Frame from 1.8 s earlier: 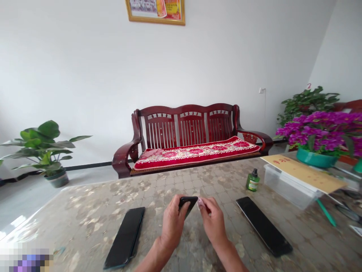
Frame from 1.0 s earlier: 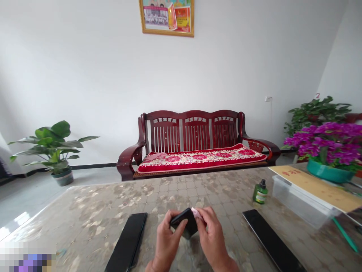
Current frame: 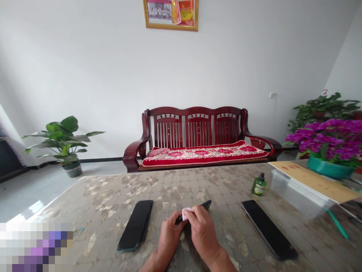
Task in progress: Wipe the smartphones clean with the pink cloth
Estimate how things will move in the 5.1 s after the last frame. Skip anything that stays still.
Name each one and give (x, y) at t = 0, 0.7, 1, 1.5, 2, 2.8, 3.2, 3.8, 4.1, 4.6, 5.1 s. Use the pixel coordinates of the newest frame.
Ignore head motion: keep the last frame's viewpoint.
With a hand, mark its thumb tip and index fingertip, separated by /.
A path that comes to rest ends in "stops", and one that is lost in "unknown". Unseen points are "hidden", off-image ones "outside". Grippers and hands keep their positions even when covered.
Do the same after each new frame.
dark blue-backed smartphone: (192, 214) (190, 215) (191, 214) (192, 213) (191, 213) (192, 212) (192, 211) (198, 225) stops
small pink cloth: (186, 213) (195, 208) (197, 206) (202, 202) (200, 203) (207, 198) (211, 206) (208, 198) (204, 199) (196, 195) (198, 199)
left hand: (186, 220)/(187, 220) (185, 220)/(185, 222) (184, 220)/(184, 221) (184, 220)/(184, 220) (184, 220)/(184, 220) (184, 219)/(184, 219) (183, 217)/(183, 216) (193, 241)/(196, 231) (199, 257)/(200, 229) (197, 254)/(203, 229) (198, 255)/(203, 233)
right hand: (191, 215)/(186, 216) (201, 210)/(193, 209) (202, 209)/(195, 208) (207, 205)/(200, 203) (205, 207)/(198, 205) (211, 201)/(206, 197) (210, 203)/(209, 206) (209, 198)/(206, 195) (206, 199)/(203, 196) (198, 196)/(195, 194) (200, 199)/(196, 197)

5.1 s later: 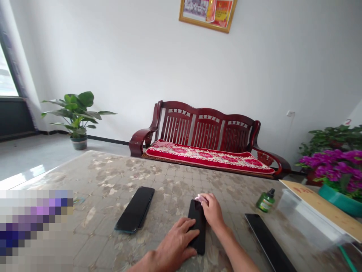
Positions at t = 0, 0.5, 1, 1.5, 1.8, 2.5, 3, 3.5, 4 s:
small pink cloth: (200, 199) (196, 206) (193, 206) (195, 209) (192, 211) (200, 214) (197, 214) (192, 215) (194, 216)
left hand: (194, 255)/(202, 235) (198, 258)/(202, 243) (199, 257)/(202, 243) (199, 256)/(198, 251) stops
right hand: (202, 199)/(198, 197) (201, 207)/(194, 210) (199, 207)/(193, 210) (200, 208)/(194, 212) (198, 210)/(192, 216) (206, 212)/(198, 214) (204, 215)/(196, 216) (199, 213)/(192, 217) (200, 214)/(193, 218)

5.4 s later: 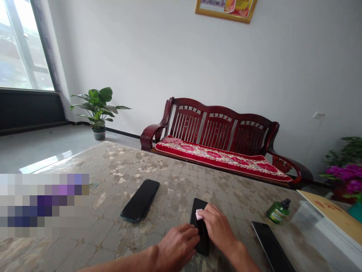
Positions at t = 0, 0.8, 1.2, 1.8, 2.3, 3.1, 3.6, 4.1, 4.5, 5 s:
dark blue-backed smartphone: (200, 225) (199, 227) (201, 224) (195, 205) (193, 203) (192, 205) (193, 204) (192, 205) (192, 204) (199, 205)
small pink cloth: (199, 215) (214, 207) (216, 205) (212, 200) (195, 200) (205, 200) (205, 202) (204, 201) (202, 200) (201, 206)
left hand: (196, 252)/(200, 248) (187, 214)/(210, 210) (187, 216)/(203, 206) (185, 217)/(185, 199) (184, 212)/(187, 196) (185, 214)/(189, 198) (185, 212)/(189, 197) stops
right hand: (205, 213)/(198, 216) (216, 208)/(214, 205) (219, 206)/(217, 202) (216, 203)/(212, 201) (201, 203)/(193, 203) (208, 203)/(201, 202) (207, 205)/(200, 204) (207, 203)/(201, 203) (204, 203)/(198, 203) (217, 207)/(216, 195)

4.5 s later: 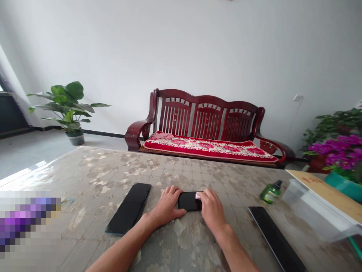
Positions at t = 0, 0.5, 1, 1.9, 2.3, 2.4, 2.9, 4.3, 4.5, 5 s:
black smartphone with silver edge: (276, 239) (276, 239) (271, 242) (271, 238) (257, 211) (256, 209) (260, 211) stops
right hand: (201, 198)/(194, 199) (213, 199)/(211, 187) (252, 215)/(252, 206) (274, 243)/(275, 216) (261, 217)/(258, 195) (259, 214)/(256, 195) (237, 205)/(235, 191) (206, 201)/(199, 198) (204, 196)/(198, 198) (202, 192)/(197, 194)

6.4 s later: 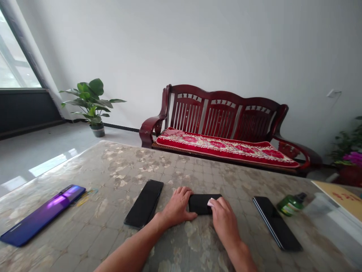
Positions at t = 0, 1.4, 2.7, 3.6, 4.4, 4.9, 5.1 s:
dark blue-backed smartphone: (204, 204) (204, 203) (206, 195) (201, 197) (203, 206) stops
small pink cloth: (211, 202) (213, 200) (201, 195) (211, 191) (207, 196) stops
left hand: (193, 215)/(195, 197) (195, 212)/(199, 200) (194, 198)/(191, 203) (190, 196)/(191, 198) (191, 227)/(201, 207) (194, 226)/(200, 213) (195, 225)/(200, 213)
right hand: (213, 206)/(207, 205) (216, 202)/(210, 201) (207, 198)/(200, 195) (214, 193)/(209, 192) (211, 199)/(205, 199) (210, 203)/(203, 202) (209, 198)/(202, 198)

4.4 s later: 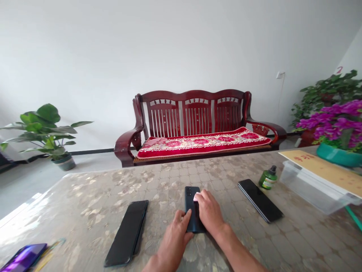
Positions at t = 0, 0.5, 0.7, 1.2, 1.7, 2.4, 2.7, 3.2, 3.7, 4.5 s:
dark blue-backed smartphone: (194, 209) (194, 210) (193, 209) (193, 208) (193, 208) (195, 207) (195, 207) (194, 206) (185, 202) (188, 204)
small pink cloth: (196, 197) (196, 200) (194, 198) (190, 199) (189, 207) (198, 225) (206, 199) (203, 198) (196, 196) hidden
left hand: (186, 236)/(192, 211) (188, 234)/(193, 218) (189, 232)/(193, 218) (192, 229)/(194, 218) (192, 231)/(197, 226) (191, 237)/(195, 235) (187, 221)/(190, 216) (201, 219)/(192, 208) (190, 220)/(186, 205) (182, 220)/(182, 209)
right hand: (200, 200)/(195, 201) (200, 203)/(193, 205) (198, 199)/(192, 202) (194, 199)/(189, 203) (193, 205)/(188, 213) (201, 224)/(198, 236) (205, 199)/(204, 198) (202, 196)/(201, 194) (196, 193)/(194, 192) (193, 196)/(198, 182)

